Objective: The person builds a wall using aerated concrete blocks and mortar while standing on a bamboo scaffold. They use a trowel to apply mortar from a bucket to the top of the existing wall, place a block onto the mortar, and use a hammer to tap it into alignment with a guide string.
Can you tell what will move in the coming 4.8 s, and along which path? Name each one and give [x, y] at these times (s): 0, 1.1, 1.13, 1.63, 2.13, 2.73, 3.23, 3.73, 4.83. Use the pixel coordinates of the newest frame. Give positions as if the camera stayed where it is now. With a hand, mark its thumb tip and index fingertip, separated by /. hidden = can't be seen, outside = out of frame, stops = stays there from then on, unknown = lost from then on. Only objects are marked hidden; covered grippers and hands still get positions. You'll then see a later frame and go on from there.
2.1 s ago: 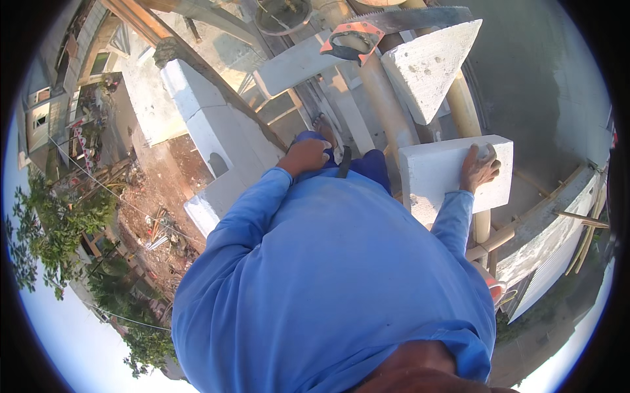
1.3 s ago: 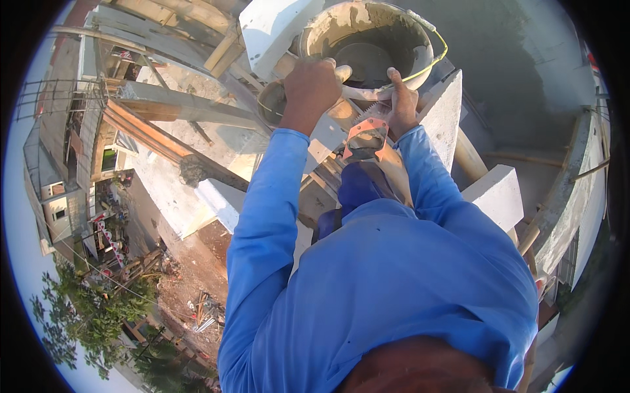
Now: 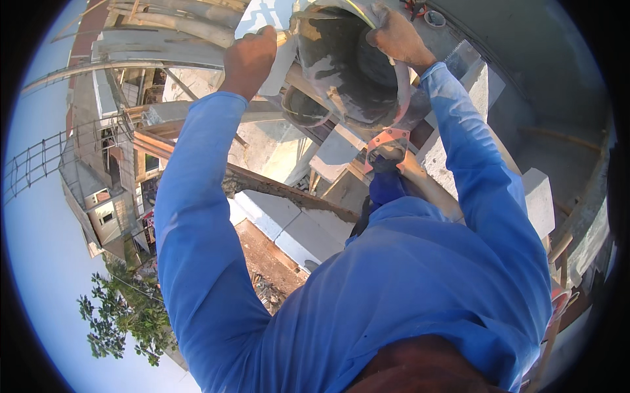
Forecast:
mortar bucket with yellow handle: [352, 65] [356, 78] [357, 76] [371, 90] [386, 94] [385, 79] [381, 72] [375, 62] [349, 86]
wooden-handled trowel: [295, 32] [330, 83] [329, 85] [334, 102] [368, 97] [323, 93] [376, 90] [360, 102] [279, 170]
left hand: [266, 51]/[265, 44] [324, 96]/[318, 92] [327, 104]/[322, 100] [326, 121]/[318, 116] [378, 142]/[361, 143] [322, 124]/[314, 123] [378, 137]/[368, 126] [362, 151]/[346, 132] [285, 213]/[274, 196]
right hand: [377, 35]/[380, 22] [378, 38]/[375, 14] [378, 38]/[375, 15] [388, 53]/[383, 28] [402, 61]/[391, 27] [410, 33]/[395, 6] [406, 34]/[391, 6] [408, 20]/[399, 2] [376, 37]/[361, 15]

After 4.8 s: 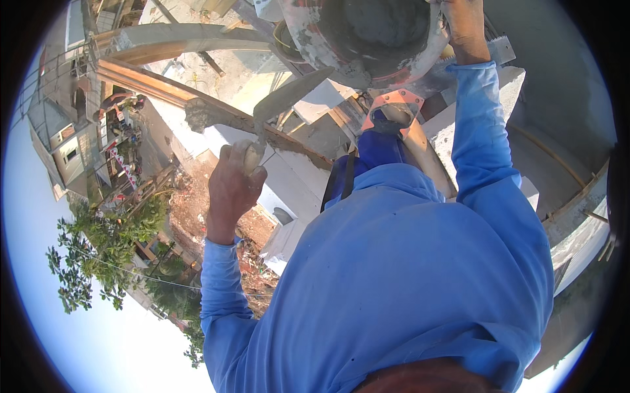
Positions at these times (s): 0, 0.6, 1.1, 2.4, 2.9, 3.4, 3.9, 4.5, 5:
mortar bucket with yellow handle: [369, 31] [368, 35] [375, 38] [356, 51] [354, 60] [361, 45] [365, 45] [363, 51] [367, 47]
wooden-handled trowel: [266, 113] [325, 13] [353, 14] [350, 62] [358, 75] [345, 51] [330, 35] [344, 70] [359, 78]
left hand: [268, 167]/[256, 144] [314, 36]/[313, 27] [340, 51]/[335, 17] [340, 77]/[330, 69] [354, 108]/[346, 106] [343, 95]/[336, 86] [324, 74]/[324, 60] [320, 90]/[317, 81] [335, 114]/[336, 94]
right hand: outside [422, 12]/outside [428, 1]/outside [397, 7]/outside [398, 13]/outside [406, 12]/outside [408, 7]/outside [411, 9]/outside [412, 11]/outside

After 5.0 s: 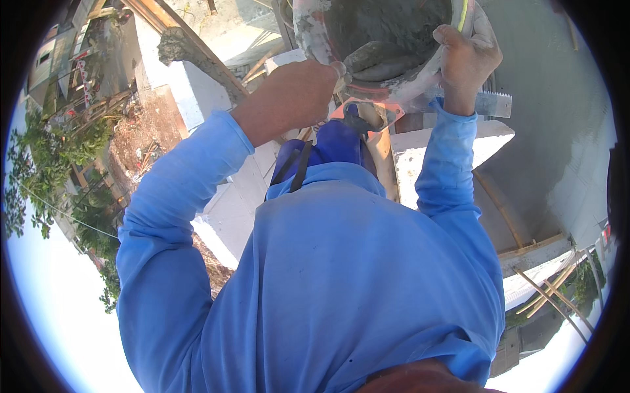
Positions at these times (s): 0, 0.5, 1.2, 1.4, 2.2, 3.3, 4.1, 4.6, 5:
mortar bucket with yellow handle: [384, 41] [391, 17] outside outside outside [383, 36] [380, 29] [385, 20] [391, 15]
wooden-handled trowel: [356, 67] [380, 52] [218, 178] [219, 173] [200, 129] [303, 49] [360, 65] [165, 116] [185, 114]
left hand: [315, 92]/[324, 72] [363, 105]/[375, 79] [240, 180]/[227, 178] [243, 175]/[232, 175] [219, 139]/[216, 138] [277, 93]/[276, 67] [325, 111]/[336, 87] [186, 131]/[185, 127] [207, 127]/[203, 126]
right hand: [451, 33]/outside [466, 43]/[481, 11] [492, 24]/[498, 22] [496, 27]/[503, 21] [501, 29]/[498, 17] [442, 55]/[452, 43] [449, 50]/[451, 51] [445, 47]/[456, 39] [448, 44]/[461, 30]

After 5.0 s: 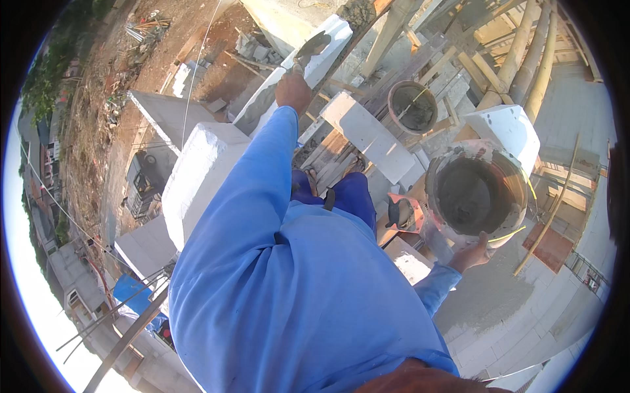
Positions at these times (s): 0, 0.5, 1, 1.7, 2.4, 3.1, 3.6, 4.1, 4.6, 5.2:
mortar bucket with yellow handle: [476, 193] [480, 188] [483, 180] [480, 189] [475, 191] [453, 192] [463, 190] [471, 183] [448, 136] [426, 118]
wooden-handled trowel: [303, 55] [300, 75] [267, 128] [328, 61] [331, 109] [430, 182] [448, 174] [440, 179] [290, 133] [237, 161]
left hand: [301, 85]/[295, 78] [318, 86]/[315, 92] [281, 130]/[286, 133] [339, 66]/[343, 73] [327, 138]/[322, 133] [413, 175]/[410, 166] [434, 174]/[433, 167] [403, 181]/[415, 166] [292, 169]/[283, 159] [241, 189]/[244, 188]
right hand: [485, 230]/[491, 229] [491, 225]/[491, 228] [498, 221]/[496, 225] [494, 227]/[492, 225] [490, 229]/[494, 223] [470, 213]/[475, 212] [476, 215]/[478, 222] [489, 218]/[495, 215] [465, 179]/[475, 172] [467, 145]/[469, 136]

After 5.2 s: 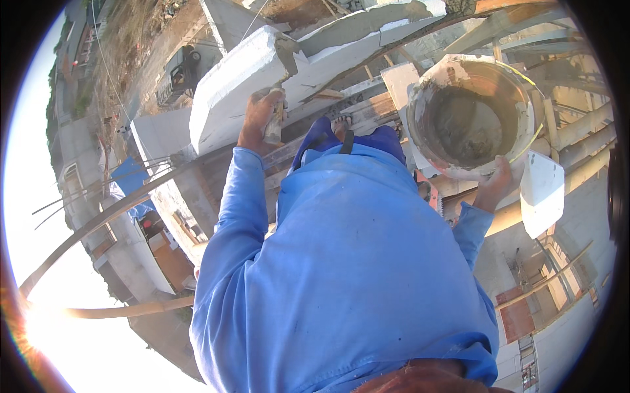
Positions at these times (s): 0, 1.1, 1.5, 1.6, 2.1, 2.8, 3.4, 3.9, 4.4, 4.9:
mortar bucket with yellow handle: [472, 116] [446, 110] [457, 100] [455, 100] [451, 110] [452, 118] [465, 124] [507, 178] [499, 218] [501, 221]
wooden-handled trowel: [286, 71] [429, 130] [368, 77] [340, 68] [306, 65] [270, 80] [271, 113] [481, 94] [514, 207] [521, 201]
left hand: [280, 96]/[283, 97] [396, 133]/[395, 124] [350, 106]/[343, 88] [336, 96]/[326, 84] [313, 82]/[310, 87] [269, 104]/[275, 102] [267, 135]/[269, 129] [439, 95]/[462, 83] [513, 190]/[523, 191] [523, 204]/[534, 203]
right hand: [497, 160]/[503, 153] [487, 126]/[494, 121] [491, 132]/[497, 129] [487, 131]/[494, 131] [482, 138]/[490, 135] [478, 143]/[485, 140] [483, 154]/[488, 155] [495, 214]/[502, 216] [481, 244]/[478, 244] [383, 300]/[384, 299]

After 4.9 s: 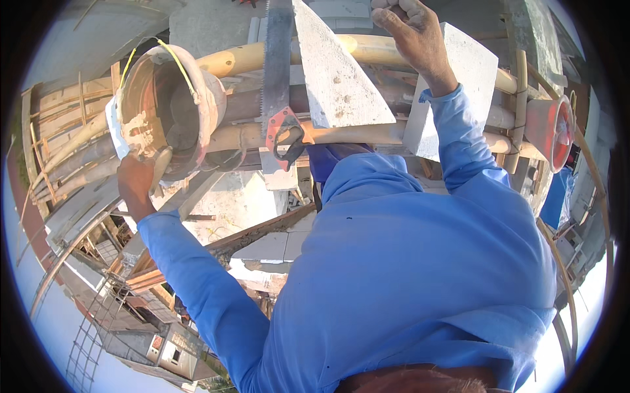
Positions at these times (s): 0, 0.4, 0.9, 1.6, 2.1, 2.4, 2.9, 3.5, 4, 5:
rectangular white concrete block: [461, 86] [451, 97] [452, 98] [457, 90] [386, 275] [264, 292] [253, 263] [275, 266] [264, 270] [305, 274]
left hand: [149, 153]/[136, 150] [144, 197]/[135, 194] [201, 181]/[191, 173] [253, 196]/[244, 186] [299, 171]/[284, 145] [229, 216]/[224, 190] [274, 300]/[249, 308] [292, 303]/[281, 293] [264, 305]/[250, 312] [283, 291]/[271, 307]
right hand: [378, 26]/[376, 18] [495, 94]/[486, 97] [491, 79]/[480, 78] [477, 52]/[493, 32] unknown

